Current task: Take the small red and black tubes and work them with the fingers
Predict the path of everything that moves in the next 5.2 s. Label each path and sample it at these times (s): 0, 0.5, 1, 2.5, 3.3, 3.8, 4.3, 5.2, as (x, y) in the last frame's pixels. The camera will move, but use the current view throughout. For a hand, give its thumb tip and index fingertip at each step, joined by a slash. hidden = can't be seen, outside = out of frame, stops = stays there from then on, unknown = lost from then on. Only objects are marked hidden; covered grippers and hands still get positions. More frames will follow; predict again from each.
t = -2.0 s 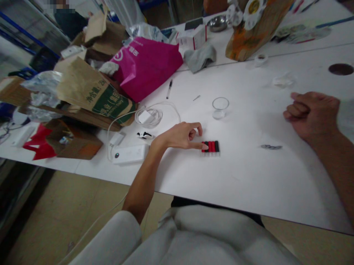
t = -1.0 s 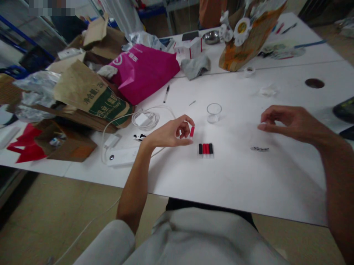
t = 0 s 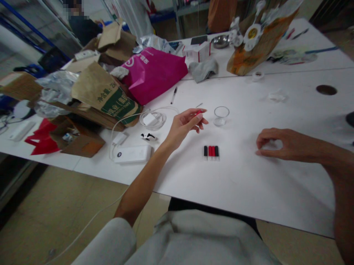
small red tube: (199, 114) (207, 123) (219, 134) (224, 138) stops
small metal tip: hidden hidden (242, 135) (232, 138) (232, 139) (235, 137) (234, 136) hidden
left hand: (204, 115)/(207, 112) (214, 128)/(217, 119) (223, 140)/(225, 134) (222, 143)/(230, 136) (220, 144)/(230, 136) (221, 143)/(225, 137) (221, 140)/(219, 137) (221, 141)/(219, 137)
right hand: (256, 153)/(259, 149) (253, 148)/(257, 147) (242, 134)/(244, 133) (233, 142)/(233, 138) (232, 142)/(232, 140) (232, 142)/(229, 139) (234, 141)/(232, 136) (233, 140)/(233, 139)

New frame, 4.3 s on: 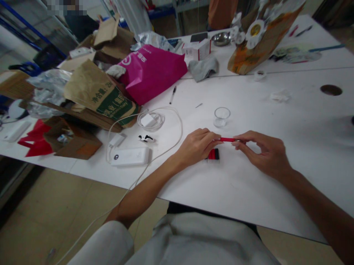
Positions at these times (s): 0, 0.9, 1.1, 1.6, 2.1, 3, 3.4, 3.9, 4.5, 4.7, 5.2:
right hand: (236, 144)/(233, 140) (235, 144)/(235, 143) (235, 144)/(234, 142) (235, 145)/(235, 145) (233, 146)/(233, 138) (235, 145)/(237, 147) (235, 146)/(236, 146) (236, 146)/(237, 147) (236, 144)/(235, 141) (236, 145)/(235, 143) (236, 145)/(237, 146)

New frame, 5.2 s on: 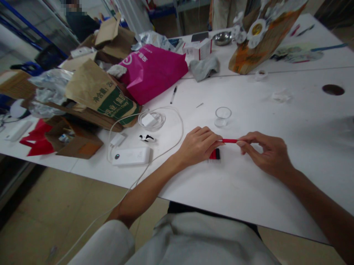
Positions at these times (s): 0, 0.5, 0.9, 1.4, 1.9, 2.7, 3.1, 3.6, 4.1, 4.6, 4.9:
small red tube: (230, 141) (229, 141) (240, 129) (238, 115) (222, 122) (220, 118) stops
small black tube: hidden hidden (206, 154) (206, 154) (205, 152) (203, 119) (205, 118) (205, 116) (207, 119) (212, 122) (213, 132)
small metal tip: (239, 140) (238, 141) (248, 130) (246, 116) (233, 119) (215, 123) (215, 123) (215, 123) hidden hidden hidden
small metal tip: hidden hidden hidden hidden hidden hidden hidden hidden hidden (249, 139) (234, 134)
left hand: (224, 145)/(221, 141) (224, 145)/(220, 141) (211, 149)/(202, 137) (206, 170)/(204, 146) (206, 164)/(206, 147) (210, 135)/(203, 115) (211, 133)/(204, 112) (209, 131)/(204, 110) (212, 134)/(208, 114) (214, 135)/(216, 114) (219, 136)/(223, 129)
right hand: (238, 144)/(239, 146) (237, 142)/(238, 144) (247, 134)/(249, 130) (245, 119)/(246, 114) (224, 119)/(223, 117) (263, 150)/(268, 142) (264, 157)/(266, 154) (262, 159)/(265, 157) (265, 162)/(266, 159) (249, 142)/(250, 139) (233, 130)/(237, 130)

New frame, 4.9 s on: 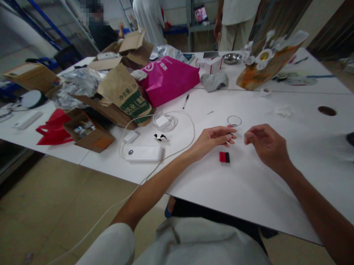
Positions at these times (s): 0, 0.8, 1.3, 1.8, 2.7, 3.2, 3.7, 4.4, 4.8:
small black tube: (228, 134) (231, 141) (231, 142) (236, 138) (236, 138) (239, 139) stops
small metal tip: (246, 138) (239, 140) (239, 141) (244, 137) (243, 139) (244, 139) (246, 139) (247, 141) hidden
left hand: (236, 137)/(237, 132) (238, 143)/(242, 138) (240, 144)/(238, 140) (235, 141)/(233, 138) (235, 141)/(236, 137) (236, 142)/(240, 137) (236, 140)/(235, 137) (236, 140)/(240, 137) (234, 140)/(239, 137)
right hand: (246, 134)/(248, 135) (242, 143)/(241, 141) (241, 145)/(239, 141) (245, 141)/(244, 137) (244, 143)/(243, 139) (245, 140)/(245, 144) (243, 144)/(242, 138) (245, 143)/(246, 150) (245, 143)/(246, 152)

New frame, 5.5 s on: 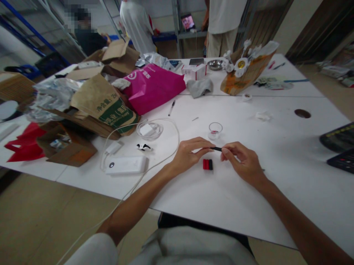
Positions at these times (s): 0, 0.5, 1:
right hand: (223, 151)/(223, 152) (224, 151)/(226, 162) (223, 152)/(221, 152)

